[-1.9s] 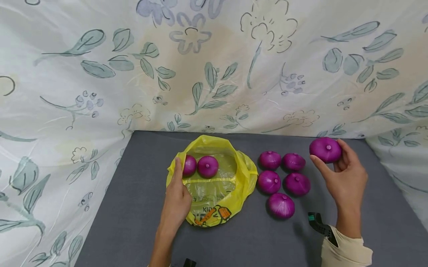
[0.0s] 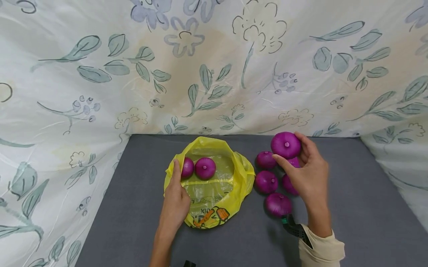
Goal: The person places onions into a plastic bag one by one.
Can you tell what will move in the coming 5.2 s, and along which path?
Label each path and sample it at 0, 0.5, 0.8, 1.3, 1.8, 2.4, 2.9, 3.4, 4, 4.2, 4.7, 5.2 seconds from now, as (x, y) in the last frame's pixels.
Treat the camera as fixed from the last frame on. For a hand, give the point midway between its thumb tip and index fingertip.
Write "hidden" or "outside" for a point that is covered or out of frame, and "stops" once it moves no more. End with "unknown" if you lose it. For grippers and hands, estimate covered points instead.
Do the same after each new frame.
purple onion: (286, 145) (273, 146) (267, 145) (254, 147) (243, 149) (227, 156) (224, 158) (221, 161) (223, 165) stops
right hand: (287, 146) (274, 146) (267, 146) (255, 147) (243, 149) (228, 156) (223, 159) (222, 162) (223, 165) stops

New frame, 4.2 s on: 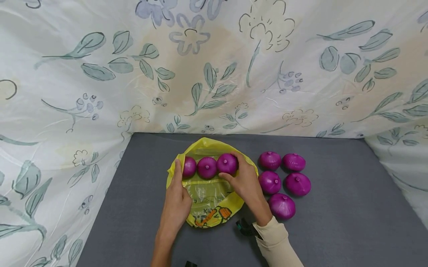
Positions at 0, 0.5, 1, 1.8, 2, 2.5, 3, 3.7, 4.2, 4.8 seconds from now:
right hand: (227, 164) (228, 164) (228, 164) (227, 163) (229, 160) (242, 149) (271, 140) (312, 139) (339, 148) (341, 158)

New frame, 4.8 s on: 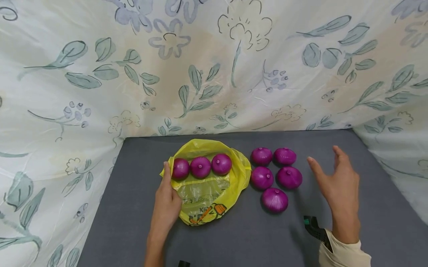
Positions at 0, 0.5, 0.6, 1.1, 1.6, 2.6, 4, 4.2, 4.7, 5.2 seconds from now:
purple onion: (290, 177) (290, 177) (290, 177) (290, 177) (290, 177) (290, 178) (299, 166) (296, 165) (287, 162) (279, 160)
right hand: (328, 153) (322, 159) (318, 161) (305, 168) (296, 173) (291, 176) (301, 164) (298, 163) (289, 160) (280, 158)

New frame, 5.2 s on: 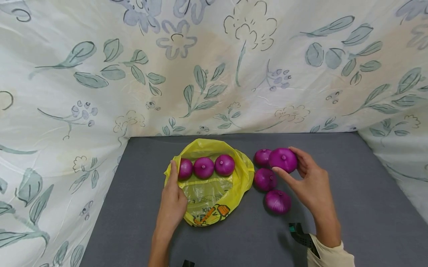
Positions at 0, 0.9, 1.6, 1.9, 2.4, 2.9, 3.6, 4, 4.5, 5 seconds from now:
purple onion: (283, 160) (267, 157) (265, 158) (259, 158) (245, 161) (237, 164) (227, 165) (224, 168) (219, 167) (216, 165)
right hand: (284, 159) (269, 157) (267, 157) (261, 157) (247, 161) (238, 163) (229, 165) (223, 168) (218, 168) (216, 166)

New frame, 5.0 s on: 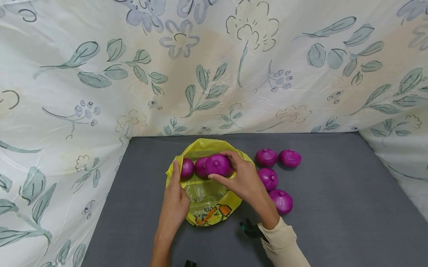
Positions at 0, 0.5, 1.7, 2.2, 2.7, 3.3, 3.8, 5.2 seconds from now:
purple onion: (217, 165) (210, 165) (194, 172) (189, 178) (187, 182) (188, 188) (187, 189) (189, 192)
right hand: (218, 166) (209, 165) (191, 172) (186, 178) (186, 182) (186, 190) (187, 188) (230, 148)

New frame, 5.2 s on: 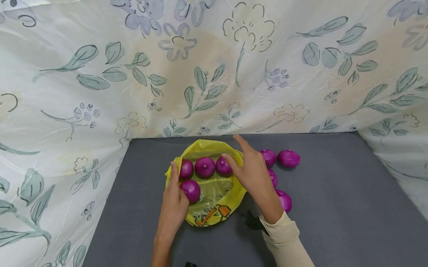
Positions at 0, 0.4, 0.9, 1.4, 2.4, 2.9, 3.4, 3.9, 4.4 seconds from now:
right hand: (230, 146) (255, 138) (293, 136) (314, 142) (317, 161) (304, 170) (292, 182) (281, 192) (279, 194)

